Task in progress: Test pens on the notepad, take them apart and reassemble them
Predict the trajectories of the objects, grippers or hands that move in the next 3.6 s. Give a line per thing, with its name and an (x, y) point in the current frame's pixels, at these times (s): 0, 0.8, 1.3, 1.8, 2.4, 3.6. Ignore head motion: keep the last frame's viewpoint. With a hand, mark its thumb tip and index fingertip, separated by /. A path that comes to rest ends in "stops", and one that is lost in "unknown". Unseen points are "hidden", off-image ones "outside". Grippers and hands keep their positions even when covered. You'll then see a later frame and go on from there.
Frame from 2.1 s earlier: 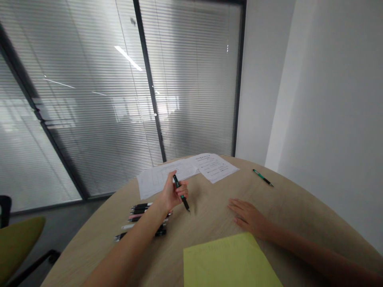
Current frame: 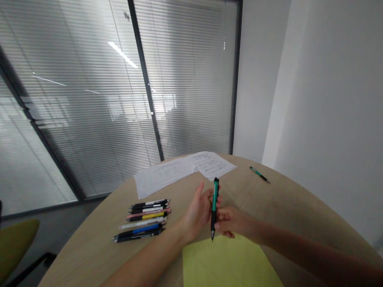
green pen barrel: (215, 204) (267, 219) (264, 218) (262, 220) stops
left hand: (203, 182)/(221, 191) (243, 273)/(235, 223) (243, 256)/(231, 223) outside outside outside
right hand: (213, 232)/(218, 230) (237, 220)/(244, 228) (240, 220)/(246, 224) (240, 223)/(248, 228) (240, 224)/(249, 230) (241, 225)/(251, 230)

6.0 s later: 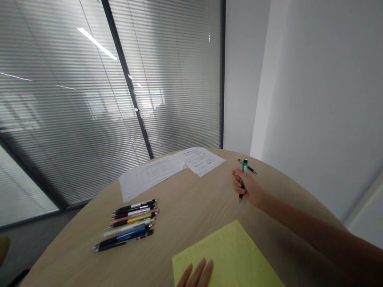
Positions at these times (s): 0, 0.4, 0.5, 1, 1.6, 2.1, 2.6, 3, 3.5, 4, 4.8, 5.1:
green pen barrel: (243, 180) (230, 171) (230, 170) (237, 172) (228, 178) (209, 200) (199, 192) stops
right hand: (234, 168)/(234, 176) (227, 156)/(224, 160) (224, 158)/(225, 160) (233, 152)/(240, 166) (221, 160)/(221, 175) (208, 205)/(206, 205) (211, 188)/(215, 193) (214, 182)/(220, 192) (214, 181)/(219, 191) (215, 182)/(220, 191) (213, 184)/(214, 191) (215, 183)/(217, 192)

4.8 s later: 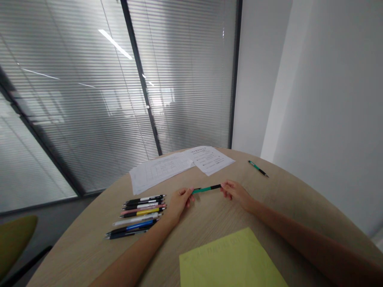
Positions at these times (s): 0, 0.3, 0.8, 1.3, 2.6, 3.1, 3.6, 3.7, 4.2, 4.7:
right hand: (221, 184)/(222, 191) (223, 183)/(225, 192) (222, 183)/(224, 192) (222, 184)/(223, 191) (222, 184)/(222, 188) (231, 180)/(227, 178) (232, 184)/(225, 182) (232, 183)/(225, 180) (225, 188)/(223, 188) (227, 183)/(225, 184)

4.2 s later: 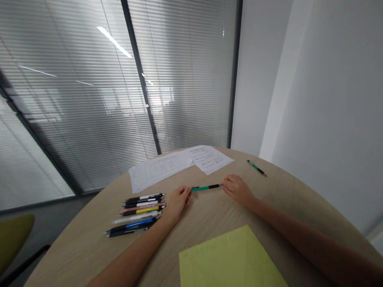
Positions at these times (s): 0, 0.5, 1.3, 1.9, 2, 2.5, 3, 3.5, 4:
green pen barrel: (204, 188) (200, 185) (207, 194) (215, 206) stops
thin black ink refill: hidden (220, 182) (223, 170) (218, 178) (216, 180) (211, 189) (210, 188) (202, 185) (202, 185)
left hand: (192, 186)/(192, 197) (188, 183)/(188, 195) (194, 189)/(194, 197) (204, 203)/(205, 206) (203, 201)/(204, 204) (197, 194)/(199, 196) (196, 193)/(197, 196) stops
right hand: (224, 187)/(222, 187) (226, 182)/(224, 183) (234, 174)/(233, 176) (229, 179)/(229, 181) (228, 180)/(228, 182) (224, 186)/(223, 189) (227, 185)/(226, 187) (227, 184)/(227, 187) (225, 185)/(224, 184)

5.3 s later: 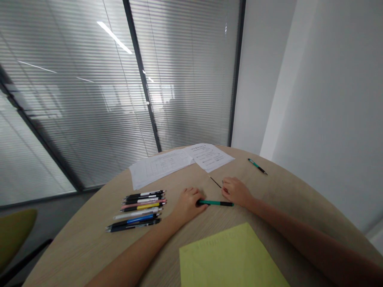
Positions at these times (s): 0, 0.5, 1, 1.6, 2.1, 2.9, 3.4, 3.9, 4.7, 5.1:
green pen barrel: (214, 203) (212, 198) (205, 187) (198, 178) (193, 176) (196, 181) (194, 185) (199, 185) (196, 182) (195, 181)
black pen grip sleeve: hidden hidden (219, 183) (227, 173) (209, 181) (212, 185) stops
left hand: (206, 206)/(205, 202) (206, 202)/(206, 202) (197, 189)/(197, 189) (191, 182)/(190, 184) (187, 181)/(186, 182) (189, 183)/(189, 184) (190, 183)/(189, 183) (195, 185)/(197, 181) (193, 182)/(195, 178) (191, 180)/(194, 176)
right hand: (224, 189)/(226, 194) (222, 186)/(225, 193) (222, 185)/(222, 185) (228, 177)/(228, 175) (212, 183)/(213, 183) (213, 181)/(208, 177) (208, 191)/(205, 192) (208, 190)/(207, 192) (212, 185)/(210, 185) (213, 186)/(211, 187)

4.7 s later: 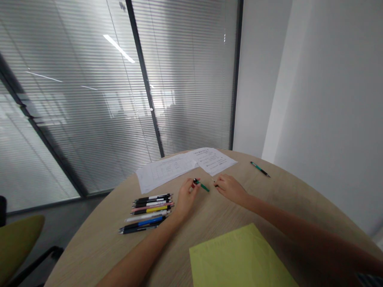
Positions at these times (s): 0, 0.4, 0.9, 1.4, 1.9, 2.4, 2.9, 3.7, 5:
green pen barrel: (202, 185) (201, 184) (200, 184) (197, 180) (197, 179) (207, 177) (210, 211) (205, 220) (206, 223)
small white plastic pen insert: hidden hidden hidden (209, 185) (204, 191) (204, 191) (204, 191) (205, 191) (229, 214)
left hand: (199, 185)/(201, 181) (197, 183)/(199, 179) (196, 182)/(198, 179) (192, 178)/(192, 175) (193, 177)/(192, 175) (201, 180)/(200, 180) (201, 219)/(196, 219) (196, 228)/(191, 227) (197, 230)/(192, 229)
right hand: (217, 187)/(215, 188) (218, 189)/(216, 190) (210, 191)/(210, 192) (211, 190)/(212, 191) (213, 192)/(214, 194) (231, 192)/(224, 184) (241, 203)/(232, 196) (208, 192)/(207, 192) (232, 216)/(232, 221)

